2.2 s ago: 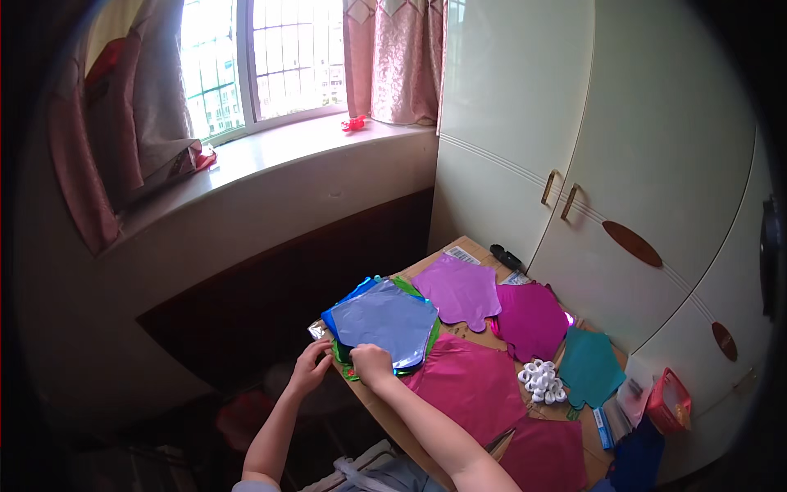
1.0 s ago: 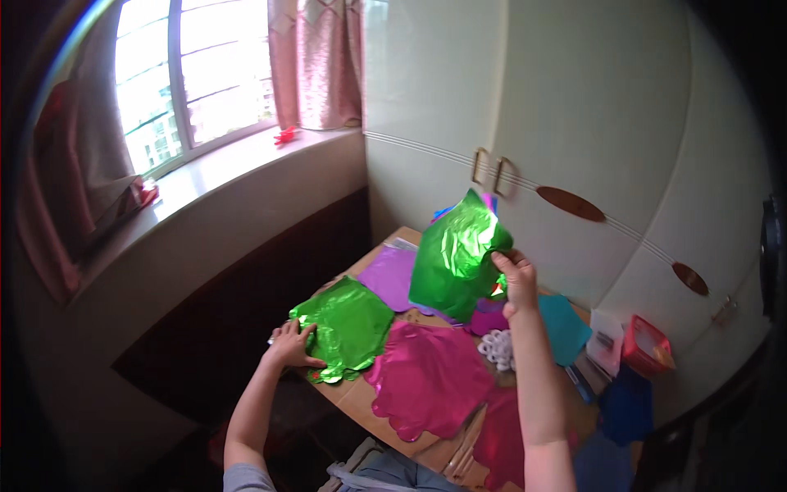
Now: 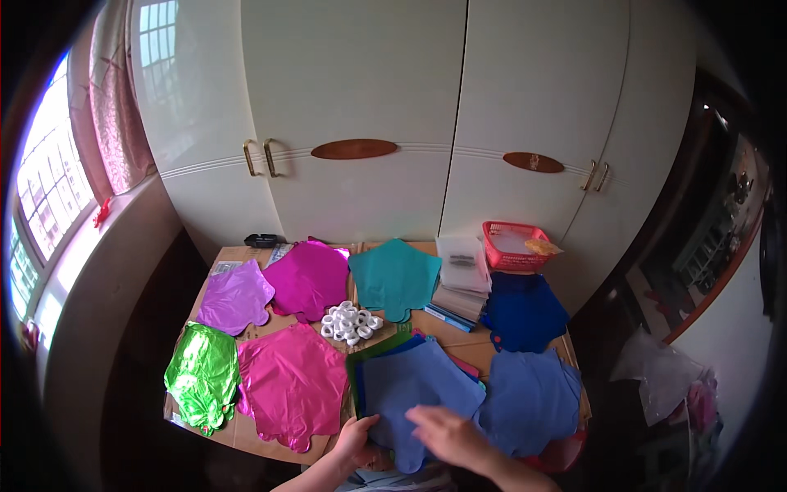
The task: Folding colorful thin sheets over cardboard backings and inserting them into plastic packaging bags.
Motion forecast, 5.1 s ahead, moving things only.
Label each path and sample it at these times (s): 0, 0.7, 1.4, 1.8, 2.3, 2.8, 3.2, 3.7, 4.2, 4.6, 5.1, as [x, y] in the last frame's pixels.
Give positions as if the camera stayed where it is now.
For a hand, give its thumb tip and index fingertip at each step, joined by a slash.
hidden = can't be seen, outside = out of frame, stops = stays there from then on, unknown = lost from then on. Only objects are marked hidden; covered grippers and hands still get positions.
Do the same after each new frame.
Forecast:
stack of colorful foil balloon sheets: [416, 394] [411, 396] [406, 425] [402, 423] [398, 427] [399, 424] [401, 423] [402, 423] [416, 397] [416, 388] [415, 384]
left hand: [375, 414]/[383, 411] [356, 402]/[351, 376] [408, 478]/[411, 478] [407, 482]/[415, 485] [406, 476]/[414, 484] [400, 470]/[419, 474] [401, 471]/[416, 480] [401, 464]/[412, 470] [419, 440]/[434, 448] [416, 431]/[428, 439] [416, 430]/[427, 438]
right hand: [415, 433]/[411, 415] [434, 368]/[440, 345] [425, 391]/[435, 376] [408, 375]/[416, 357] [387, 359]/[392, 361] [393, 356]/[408, 367] [394, 352]/[402, 355] [396, 353]/[406, 357] [414, 336]/[422, 337] [415, 329]/[424, 329] [405, 374]/[405, 359]

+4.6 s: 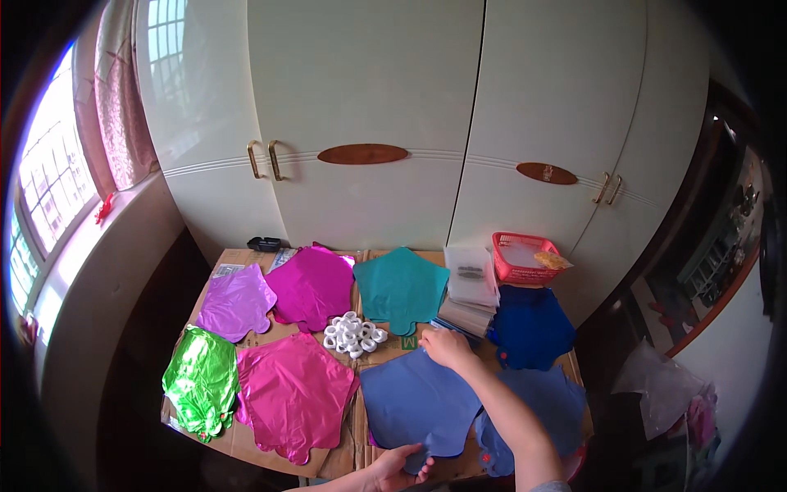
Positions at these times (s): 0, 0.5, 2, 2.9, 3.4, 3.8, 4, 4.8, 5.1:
left hand: [417, 446]/[428, 453] [417, 444]/[428, 453] [397, 400]/[392, 393] [411, 403]/[408, 393] [398, 414]/[403, 377] unknown
right hand: [420, 342]/[428, 342] [408, 389]/[408, 374] [403, 398]/[398, 370] [412, 380]/[419, 374] [419, 378]/[424, 376] [423, 378]/[426, 376] [423, 377]/[427, 376] [409, 424]/[412, 414] [409, 432]/[411, 414]

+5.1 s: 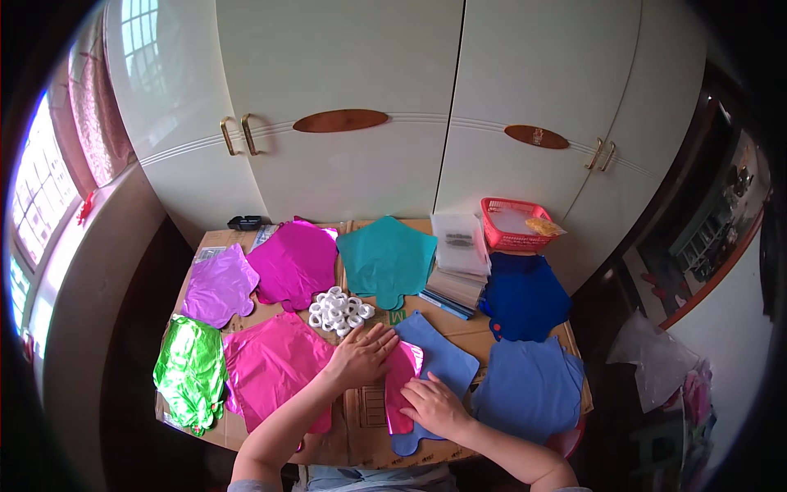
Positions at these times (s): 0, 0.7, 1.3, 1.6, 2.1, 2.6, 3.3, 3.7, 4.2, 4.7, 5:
stack of colorful foil balloon sheets: [424, 379] [425, 381] [423, 381] [423, 381] [423, 383] [410, 385] stops
left hand: [392, 368]/[395, 334] [391, 402]/[395, 341] [391, 416]/[399, 350] [396, 404]/[403, 346] [402, 419]/[406, 358] [403, 426]/[412, 366] [401, 367]/[393, 361] [393, 368]/[388, 363] stops
right hand: [404, 411]/[405, 392] [405, 417]/[410, 357] [407, 420]/[410, 358] [412, 408]/[412, 354] [453, 357]/[457, 348] [431, 402]/[445, 377] [415, 407]/[416, 385] [412, 410]/[412, 389] [410, 416]/[411, 396] stops

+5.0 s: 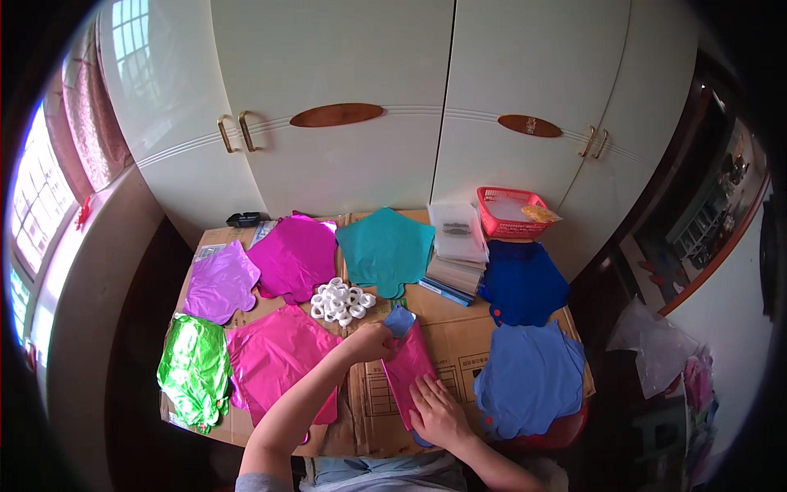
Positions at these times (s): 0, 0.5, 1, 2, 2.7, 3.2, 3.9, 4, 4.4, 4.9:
left hand: [391, 356]/[386, 350] [391, 356]/[385, 349] [428, 390]/[437, 368] [395, 348]/[386, 343] [395, 352]/[389, 344] [416, 369]/[427, 350] [413, 348]/[415, 324] [416, 347]/[414, 322] [422, 349]/[414, 316] [419, 345]/[413, 315]
right hand: [412, 410]/[413, 386] [412, 411]/[413, 387] [413, 411]/[413, 389] [414, 410]/[413, 387] [416, 409]/[412, 388] [416, 411]/[412, 391] [417, 411]/[413, 390] [416, 411]/[413, 390] [422, 426]/[423, 402] [426, 357]/[426, 346]

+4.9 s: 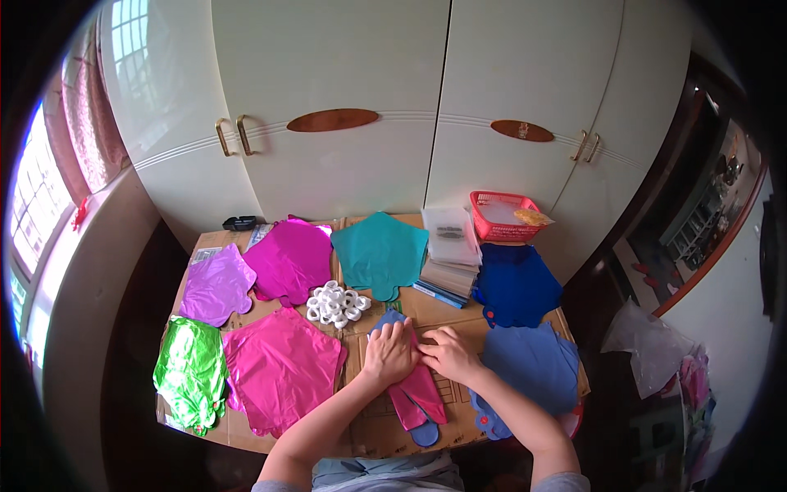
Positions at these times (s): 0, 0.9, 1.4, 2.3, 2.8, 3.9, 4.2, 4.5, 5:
stack of colorful foil balloon sheets: [407, 378] [406, 379] [404, 374] [400, 372] stops
left hand: [413, 347]/[407, 318] [413, 350]/[408, 318] [395, 340]/[383, 304] [389, 381]/[372, 375] [385, 381]/[368, 376] [423, 408]/[421, 368] [417, 381]/[416, 346] [406, 346]/[404, 319] [380, 338]/[363, 309]
right hand: [421, 359]/[420, 348] [436, 416]/[424, 400] [418, 406]/[414, 388] [415, 401]/[406, 384] stops

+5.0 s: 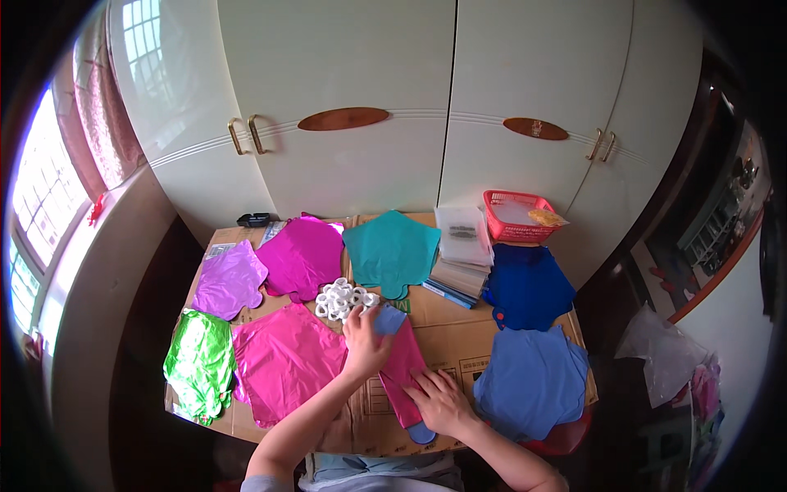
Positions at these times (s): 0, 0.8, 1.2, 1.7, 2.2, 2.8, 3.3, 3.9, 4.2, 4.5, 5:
stack of colorful foil balloon sheets: [401, 370] [401, 370] [403, 371] [406, 377] [410, 390] [419, 399] [419, 401] [420, 403] [419, 403] [417, 403] [422, 433]
left hand: [388, 336]/[372, 307] [388, 377]/[373, 371] [386, 380]/[375, 374] [386, 382]/[380, 374] [385, 383]/[397, 368] [384, 396]/[398, 377] [375, 397]/[394, 379] [386, 428]/[396, 393] [386, 432]/[400, 396] [384, 438]/[404, 409] [394, 463]/[409, 448]
right hand: [420, 400]/[407, 384] [419, 401]/[407, 385] [419, 399]/[411, 380] [418, 400]/[420, 375] [418, 400]/[421, 376] [441, 396]/[428, 375] [424, 384]/[409, 377] [425, 384]/[410, 377] [431, 396]/[411, 387] [433, 402]/[414, 392] [443, 443]/[422, 428]

